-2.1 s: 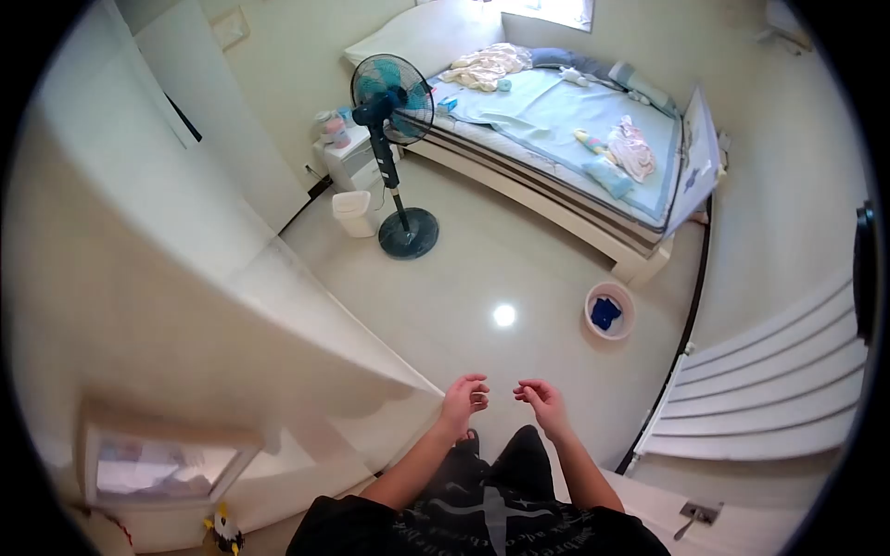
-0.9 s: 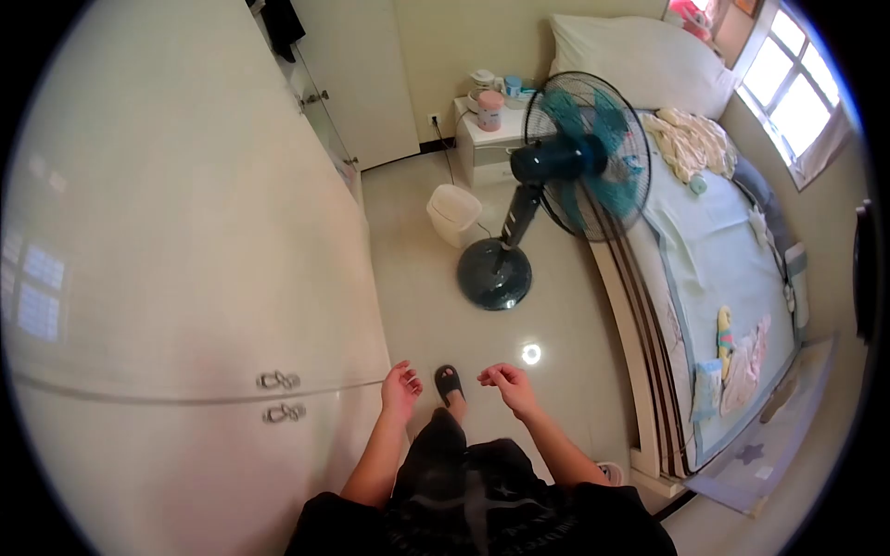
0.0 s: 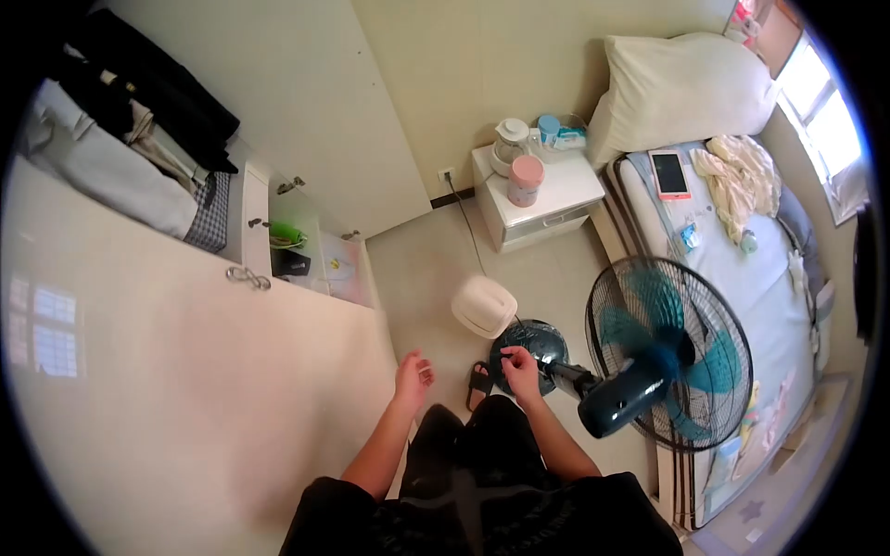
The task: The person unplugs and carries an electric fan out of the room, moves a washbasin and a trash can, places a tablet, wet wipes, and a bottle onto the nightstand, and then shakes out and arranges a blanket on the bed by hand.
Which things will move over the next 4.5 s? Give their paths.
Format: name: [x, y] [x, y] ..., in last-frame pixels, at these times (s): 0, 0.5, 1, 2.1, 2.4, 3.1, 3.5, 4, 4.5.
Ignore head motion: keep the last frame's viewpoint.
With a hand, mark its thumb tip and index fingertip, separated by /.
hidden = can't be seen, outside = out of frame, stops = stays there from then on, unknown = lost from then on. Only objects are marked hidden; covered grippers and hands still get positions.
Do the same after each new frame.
teal pedestal fan: [619, 393] [619, 393] [619, 393] [619, 393] [619, 393] [619, 393] [619, 393] [619, 393] [633, 375]
left hand: [416, 358]/[419, 352] [414, 234]/[413, 236] [411, 164]/[413, 169] [408, 153]/[415, 161] [428, 170]/[429, 172] [539, 258]/[534, 259] [574, 261]/[559, 265] [619, 333]/[612, 333] [615, 368]/[623, 365]
right hand: [503, 360]/[503, 353] [480, 255]/[474, 253] [453, 198]/[457, 198] [462, 217]/[461, 219] [480, 226]/[480, 228] [629, 286]/[616, 284] outside [584, 523]/[592, 520] [597, 461]/[601, 453]

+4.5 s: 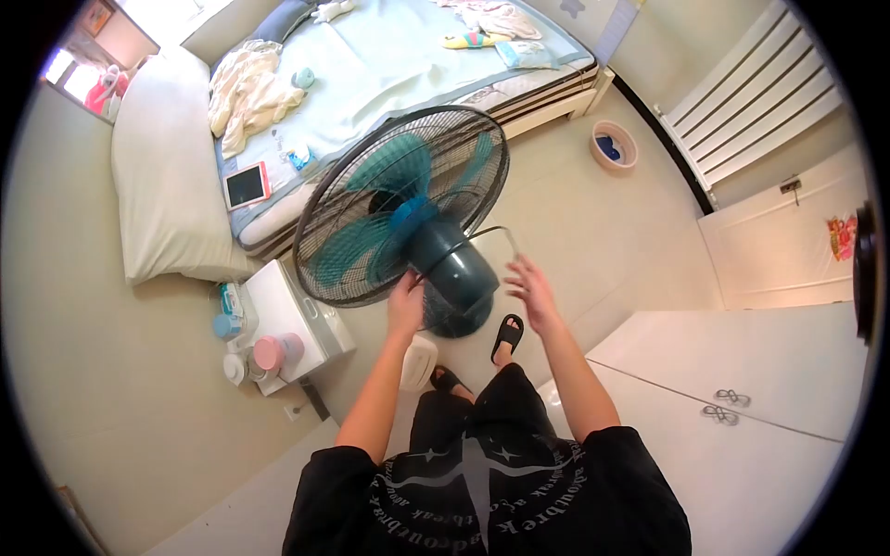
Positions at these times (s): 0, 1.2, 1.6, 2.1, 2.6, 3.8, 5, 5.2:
teal pedestal fan: [428, 247] [454, 230] [576, 192] [722, 180] [793, 190] [846, 312] [817, 436] [809, 447]
left hand: [420, 284]/[418, 268] [429, 238]/[455, 238] [559, 190]/[562, 198] [713, 162]/[705, 179] [782, 176]/[775, 193] [830, 313]/[822, 325] [799, 435]/[789, 440] [788, 444]/[781, 446]
right hand: [526, 267]/[518, 258] [485, 251]/[465, 243] [580, 208]/[561, 194] [711, 205]/[700, 185] [775, 195]/[779, 196] [824, 323]/[823, 326] [796, 429]/[793, 438] [793, 437]/[790, 446]

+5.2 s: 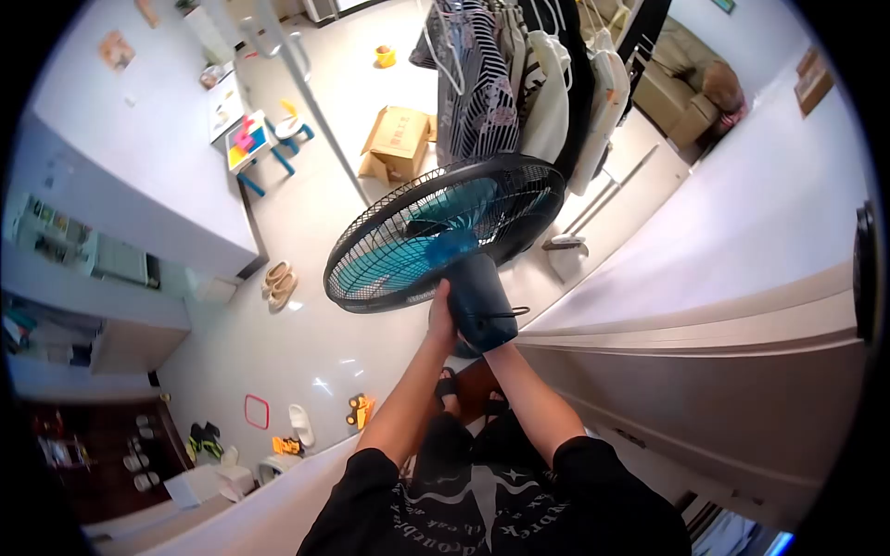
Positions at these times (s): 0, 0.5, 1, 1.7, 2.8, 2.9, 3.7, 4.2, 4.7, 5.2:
teal pedestal fan: [467, 275] [488, 241] [562, 330] [616, 463] hidden hidden hidden hidden hidden hidden
pink washbasin with blue cloth: outside outside outside outside outside outside outside [591, 554] [616, 535] [649, 516]
left hand: [443, 280]/[466, 280] [465, 246]/[494, 255] [445, 262]/[475, 265] [640, 507]/[633, 503] [683, 553]/[676, 555] [682, 555]/[677, 555] [652, 531]/[648, 529] [646, 515]/[642, 514] [652, 512]/[649, 510] [661, 504]/[659, 498]
right hand: [454, 306]/[459, 275] [493, 285]/[476, 287] [521, 406]/[510, 393] [626, 547]/[626, 539] outside outside [596, 552]/[588, 549] [596, 542]/[596, 540] [618, 527]/[610, 529] [631, 522]/[625, 525]

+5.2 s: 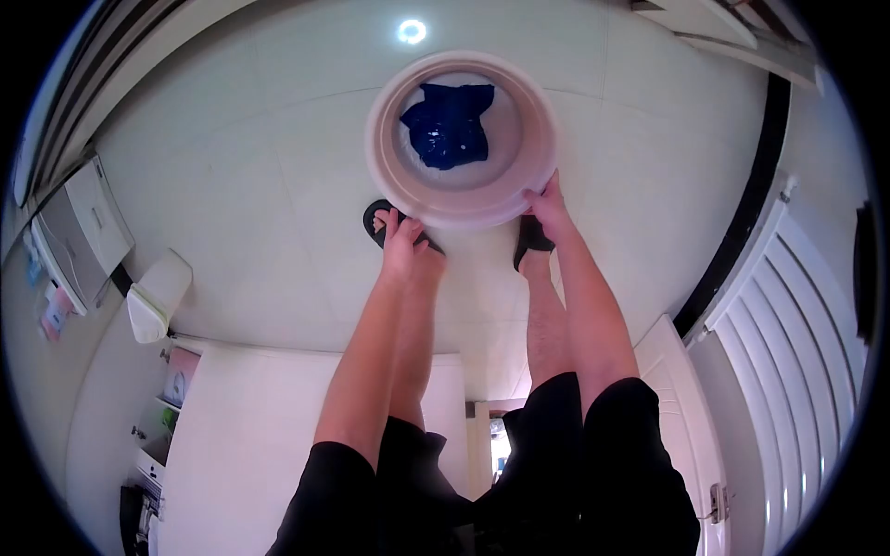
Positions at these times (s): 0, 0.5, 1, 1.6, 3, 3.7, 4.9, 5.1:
pink washbasin with blue cloth: [462, 139] [414, 144] [385, 178] [285, 349] [167, 403] [189, 366] [194, 323] [198, 320]
white lidded trash can: [159, 295] [159, 295] [159, 295] [159, 295] [159, 295] [154, 296] [134, 249] [133, 252]
left hand: [412, 220]/[404, 210] [389, 220]/[387, 217] [374, 254]/[370, 248] [349, 398]/[349, 379] [199, 439]/[204, 424] [210, 381]/[213, 379] [213, 319]/[215, 317] [218, 319]/[222, 313]
right hand: [525, 191]/[541, 165] [503, 144]/[507, 107] [482, 177]/[469, 135] [322, 328]/[291, 293] [111, 342]/[114, 319] [130, 293]/[143, 283] [140, 252]/[145, 239] [141, 254]/[146, 244]

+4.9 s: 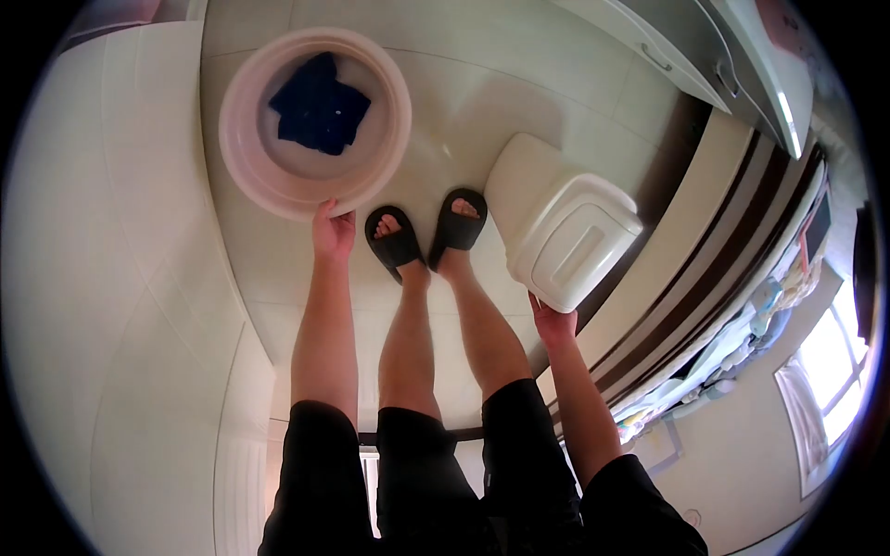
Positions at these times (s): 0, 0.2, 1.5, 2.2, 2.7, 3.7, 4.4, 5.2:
left hand: [331, 198]/[330, 194] [323, 198]/[328, 193] [491, 529]/[509, 504] [782, 471]/[763, 482] unknown
right hand: [549, 291]/[548, 276] [546, 289]/[544, 276] [663, 443]/[657, 444] [746, 439]/[738, 444] [796, 382]/[777, 400] [826, 240]/[819, 242] [814, 235]/[809, 223] [820, 247]/[814, 237]

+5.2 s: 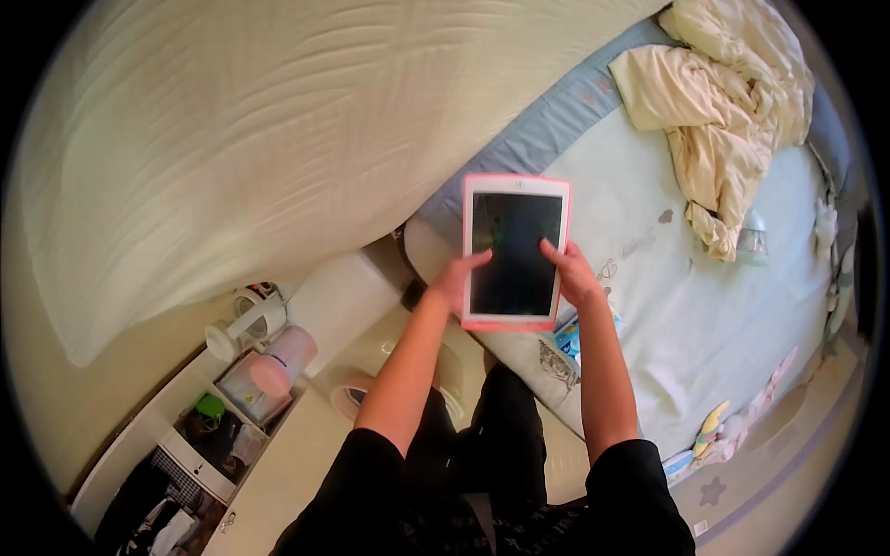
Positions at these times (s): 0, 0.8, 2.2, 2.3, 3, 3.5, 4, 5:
tablet in pink case: [515, 253] [260, 318] [256, 304] [256, 302] [264, 289] [273, 286] [288, 302] [288, 302]
blue wet wipes pack: [570, 341] [570, 341] [570, 341] [570, 341] [570, 341] [570, 341] [570, 341] [462, 334]
left hand: [489, 252]/[506, 251] [238, 331]/[245, 309] [222, 259]/[214, 240] [223, 262]/[215, 242] [253, 264]/[240, 255] [261, 272]/[245, 250] [448, 368]/[455, 335] [454, 350]/[447, 333]
right hand: [545, 242]/[536, 238] [271, 310]/[273, 303] [283, 259]/[279, 254] [284, 258]/[283, 255] [297, 287]/[295, 286] [374, 315]/[373, 306] [565, 372]/[582, 371] [495, 359]/[502, 324]

